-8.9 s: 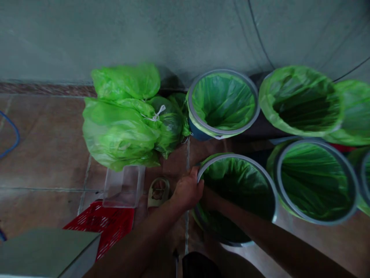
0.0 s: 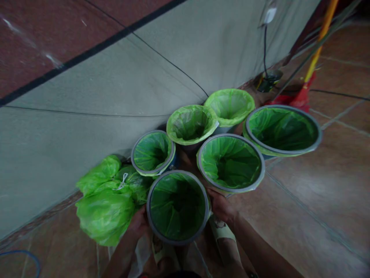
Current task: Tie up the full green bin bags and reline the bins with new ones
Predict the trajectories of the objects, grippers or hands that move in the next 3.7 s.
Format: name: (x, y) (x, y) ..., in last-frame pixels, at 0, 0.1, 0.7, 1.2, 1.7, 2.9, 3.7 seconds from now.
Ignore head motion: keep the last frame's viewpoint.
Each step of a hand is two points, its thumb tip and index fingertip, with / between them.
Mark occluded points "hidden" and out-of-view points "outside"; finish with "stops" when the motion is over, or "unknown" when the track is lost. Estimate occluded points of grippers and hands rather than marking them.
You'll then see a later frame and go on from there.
blue bin with grey rim and green liner: (178, 207) (179, 206) (181, 217) (181, 219) (180, 216) (186, 198) (183, 204)
left hand: (152, 206)/(154, 205) (149, 198)/(155, 200) (159, 191)/(162, 191) (172, 183)/(173, 182) (182, 179)/(181, 176) (181, 172)/(182, 172) (163, 216)/(163, 210)
right hand: (207, 190)/(203, 190) (204, 184)/(200, 185) (206, 190)/(202, 192) (200, 189)/(199, 187) (201, 186)/(203, 187) (248, 169)/(248, 168) (208, 201)/(207, 201)

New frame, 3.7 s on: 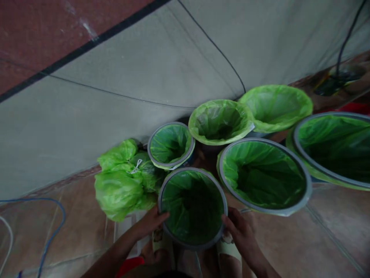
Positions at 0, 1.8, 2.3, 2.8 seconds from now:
blue bin with grey rim and green liner: (193, 207) (174, 263) stops
left hand: (168, 212)/(169, 205) outside outside outside

